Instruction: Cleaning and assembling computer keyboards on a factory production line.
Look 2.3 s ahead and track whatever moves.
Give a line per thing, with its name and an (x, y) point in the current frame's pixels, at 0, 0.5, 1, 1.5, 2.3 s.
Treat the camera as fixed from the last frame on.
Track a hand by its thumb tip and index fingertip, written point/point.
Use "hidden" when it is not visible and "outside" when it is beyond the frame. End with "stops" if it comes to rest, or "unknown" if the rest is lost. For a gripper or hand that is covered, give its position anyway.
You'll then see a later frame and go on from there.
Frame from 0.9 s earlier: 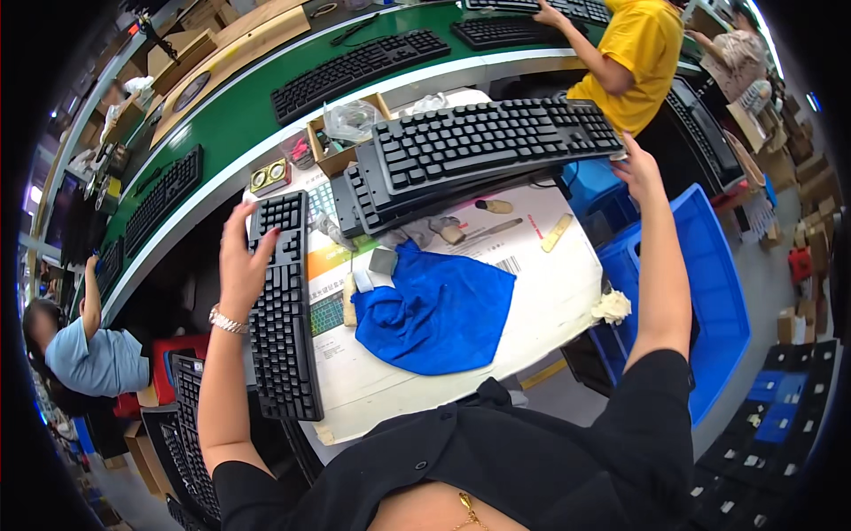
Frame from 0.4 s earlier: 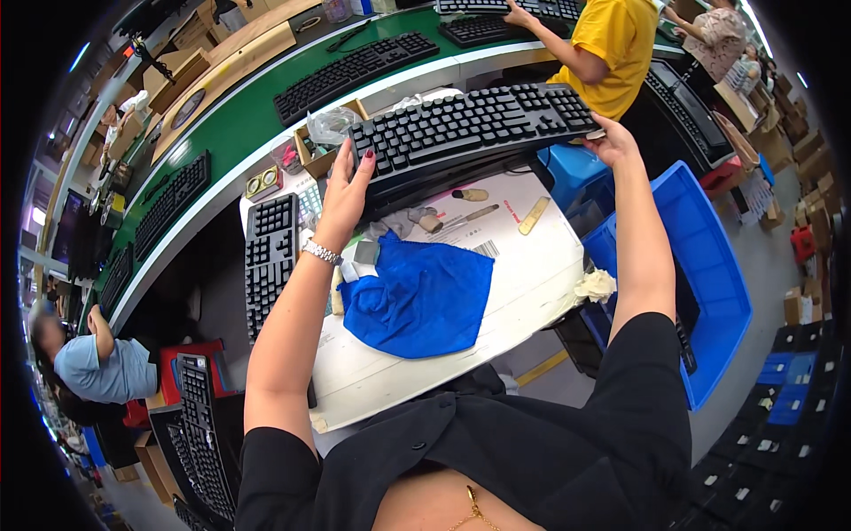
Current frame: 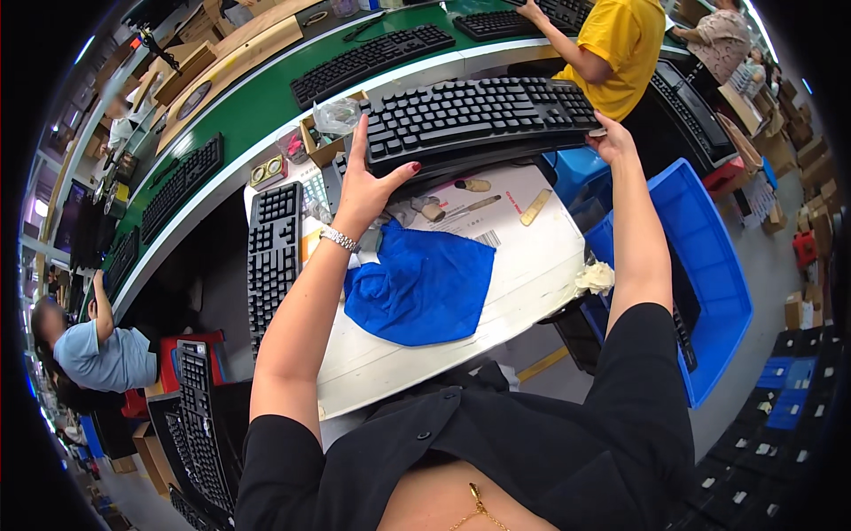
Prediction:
black computer keyboard: (481, 117) (488, 80) (562, 102) (477, 309) (476, 305)
left hand: (412, 165)/(370, 122) (416, 111)/(384, 72) (437, 151)/(454, 100) (375, 388)/(368, 373) (357, 380)/(351, 358)
right hand: (593, 115)/(588, 118) (593, 99)/(588, 100) (698, 157)/(688, 147) (622, 234)/(612, 237) (602, 247)/(600, 245)

